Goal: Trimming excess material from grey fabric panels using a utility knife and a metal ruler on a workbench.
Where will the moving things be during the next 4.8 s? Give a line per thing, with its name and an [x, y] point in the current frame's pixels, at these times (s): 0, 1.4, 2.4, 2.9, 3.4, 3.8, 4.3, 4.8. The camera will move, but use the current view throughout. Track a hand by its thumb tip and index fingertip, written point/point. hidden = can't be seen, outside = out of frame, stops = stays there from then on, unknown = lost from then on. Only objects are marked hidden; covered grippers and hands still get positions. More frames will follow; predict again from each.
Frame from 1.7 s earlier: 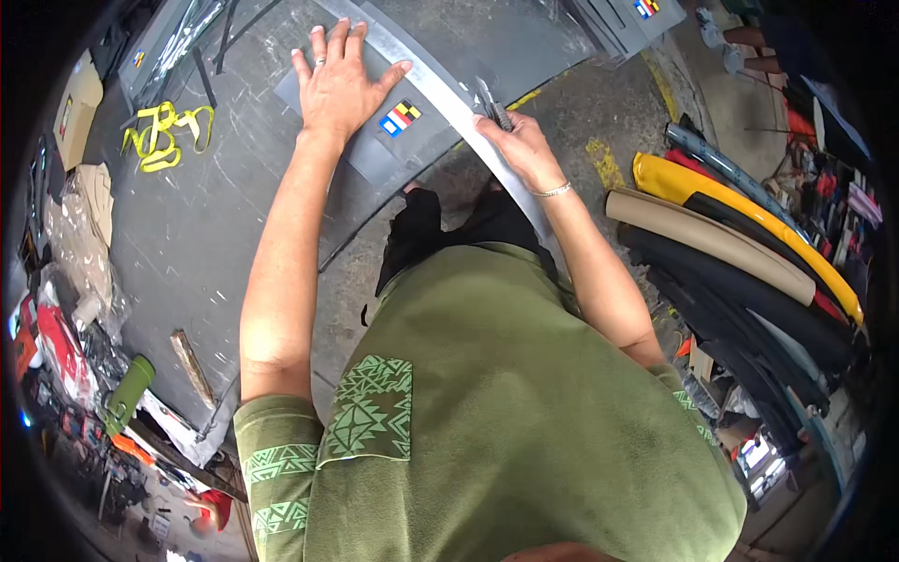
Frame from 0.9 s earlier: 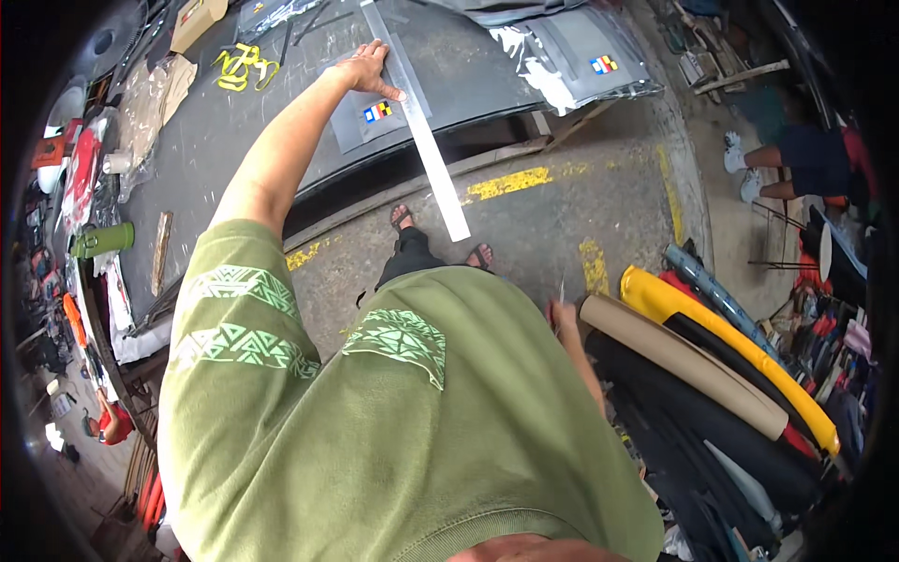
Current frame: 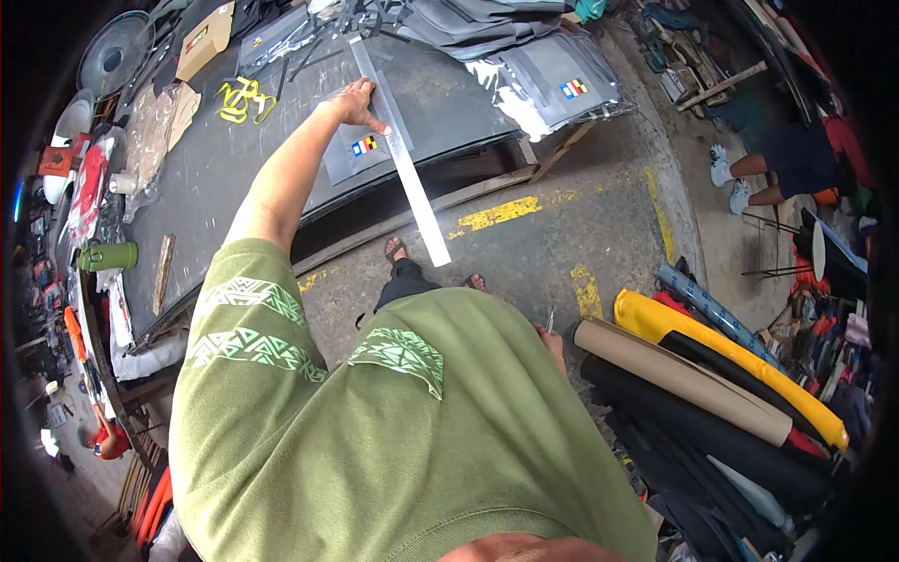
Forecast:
long metal ruler: [398, 145] [401, 135] [400, 139] [392, 132] [417, 155] [438, 172] [407, 152] [423, 160]
utility knife: [549, 326] [398, 103] [398, 104] [402, 117] [418, 149] [429, 156] [483, 145] hidden
left hand: [389, 137]/[375, 83] [401, 146]/[384, 91] [396, 139]/[385, 92] [398, 131]/[385, 84] [406, 144]/[389, 93] [425, 157]/[408, 97] [396, 140]/[378, 90] [412, 149]/[393, 90]
right hand: [542, 323]/[541, 333] [408, 116]/[405, 91] [406, 117]/[402, 91] [409, 134]/[404, 105] [426, 170]/[424, 136] [435, 179]/[435, 146] [485, 163]/[489, 134] [476, 34]/[466, 49]

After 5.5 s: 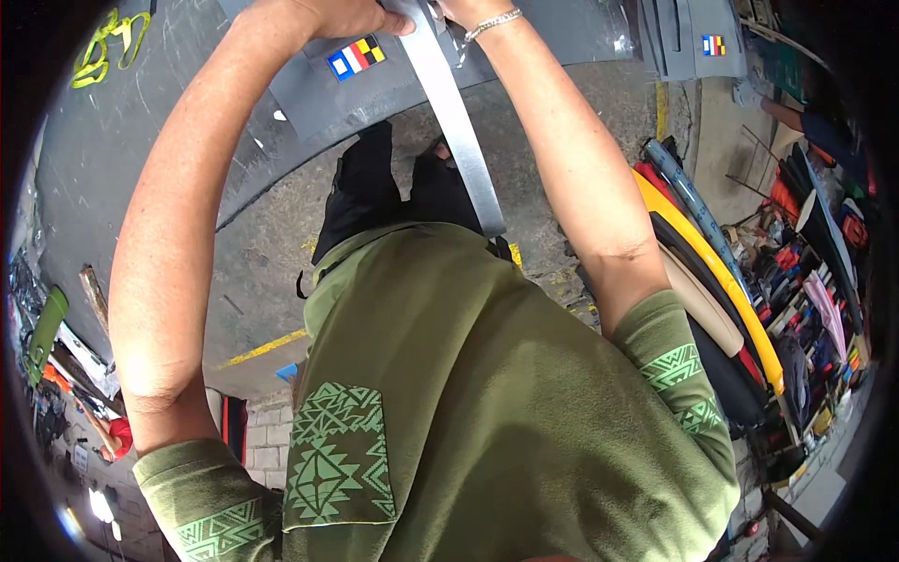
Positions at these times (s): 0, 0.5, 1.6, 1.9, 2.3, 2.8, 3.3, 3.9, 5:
long metal ruler: [423, 45] [433, 44] [407, 50] [419, 50] [437, 46] [367, 23] [344, 9] [408, 15] outside
utility knife: hidden hidden hidden hidden [417, 6] [590, 82] [570, 187] [475, 120] [565, 154]
left hand: [399, 31]/outside [410, 25]/outside [356, 20]/outside [389, 27]/outside [417, 19]/outside [357, 18]/outside [340, 2]/outside outside [287, 68]/[275, 19]
right hand: outside outside outside outside outside [564, 102]/[578, 74] [546, 238]/[545, 203] [469, 144]/[482, 114] [541, 140]/[537, 155]

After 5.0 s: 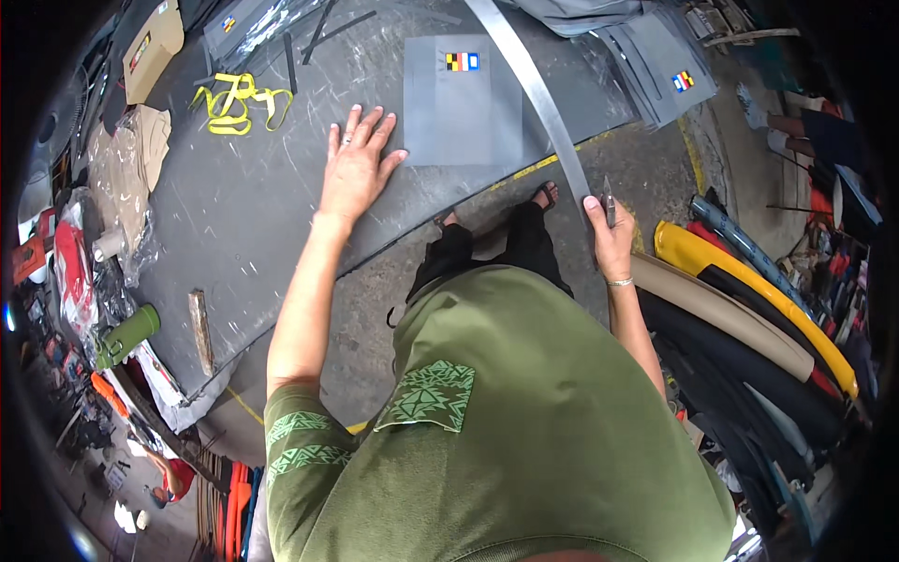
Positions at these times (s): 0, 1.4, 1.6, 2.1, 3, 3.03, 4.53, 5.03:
long metal ruler: [525, 70] [465, 126] [464, 123] [460, 129] [446, 121] [443, 120] [549, 93] [544, 90]
utility knife: [610, 207] [546, 222] [542, 214] [531, 200] [513, 203] [511, 205] [603, 189] [601, 189]
left hand: [407, 154]/[395, 116] [456, 143]/[416, 95] [449, 115]/[418, 74] [445, 112]/[419, 74] [420, 108]/[409, 71] [416, 109]/[405, 71] [409, 99]/[395, 74] [415, 98]/[404, 70]
right hand: [591, 199]/[591, 213] [535, 219]/[548, 228] [528, 212]/[537, 213] [514, 201]/[520, 205] [503, 201]/[512, 194] [504, 201]/[512, 193] [573, 169]/[575, 181] [575, 176]/[578, 189]

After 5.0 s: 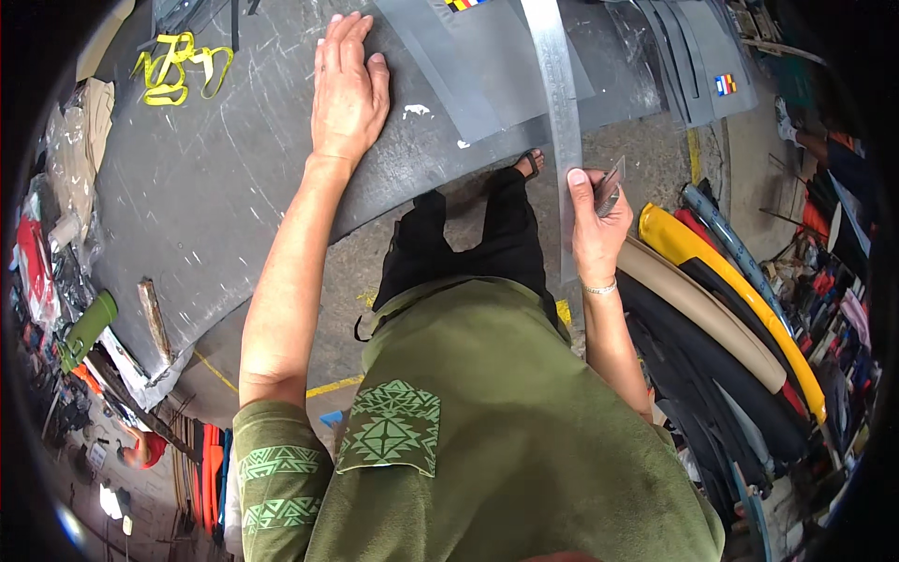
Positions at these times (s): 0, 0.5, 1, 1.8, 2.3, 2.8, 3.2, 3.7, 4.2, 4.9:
long metal ruler: [555, 59] [512, 62] [425, 98] [438, 94] stops
utility knife: [608, 191] [581, 187] [514, 199] [517, 184] [520, 167] stops
left hand: [383, 55]/[372, 20] [382, 59]/[369, 22] [385, 57]/[372, 21] [428, 73]/[392, 23] [434, 83]/[393, 21] [435, 82]/[397, 22] unknown
right hand: [579, 171]/[579, 186] [550, 173]/[552, 184] [494, 200]/[508, 201] [496, 185]/[505, 189] [492, 168]/[497, 178] [491, 166]/[497, 179] [492, 164]/[495, 176] [492, 165]/[499, 180] stops

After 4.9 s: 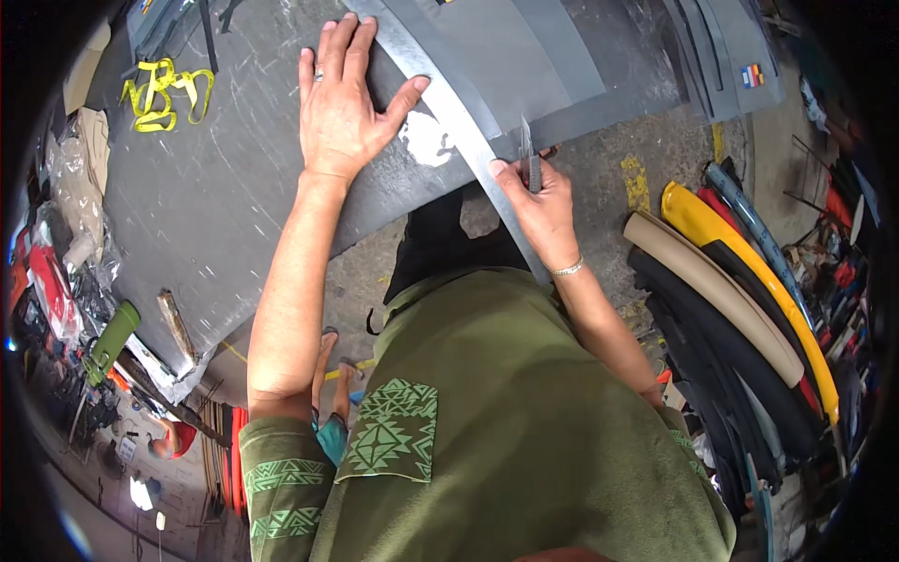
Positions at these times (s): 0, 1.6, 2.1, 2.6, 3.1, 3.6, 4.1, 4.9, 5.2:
long metal ruler: [438, 96] [419, 71] [417, 68] [420, 70] [421, 71] [431, 81] [443, 92] [421, 70] [414, 74]
utility knife: [532, 164] [532, 173] [532, 173] [533, 171] [534, 174] [531, 166] [552, 144] [609, 284] [608, 260]
right hand: [499, 169]/[508, 180] [499, 173]/[511, 188] [498, 172]/[511, 187] [498, 169]/[513, 189] [498, 173]/[512, 189] [499, 165]/[511, 180] [528, 142]/[527, 154] [601, 280]/[599, 288] [603, 259]/[602, 267]

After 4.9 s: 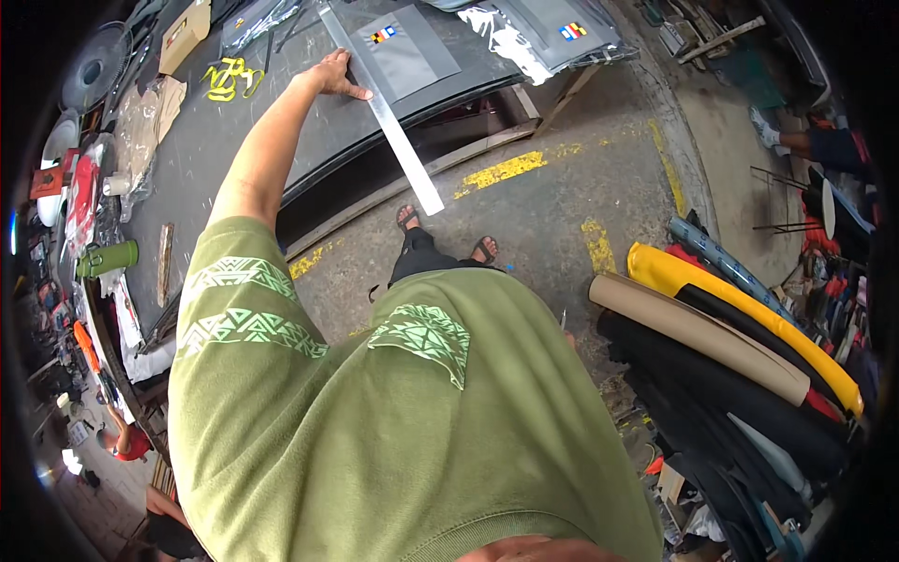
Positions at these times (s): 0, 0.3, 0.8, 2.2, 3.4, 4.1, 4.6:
long metal ruler: [377, 101] [372, 104] [381, 107] [393, 113] [387, 111] stops
utility knife: [565, 323] [553, 285] [430, 138] stops
right hand: [555, 318]/[556, 330] [547, 282]/[548, 294] [419, 142]/[428, 149] [414, 135]/[421, 141] [403, 135]/[410, 139] [409, 136]/[416, 141] [409, 137]/[420, 138]

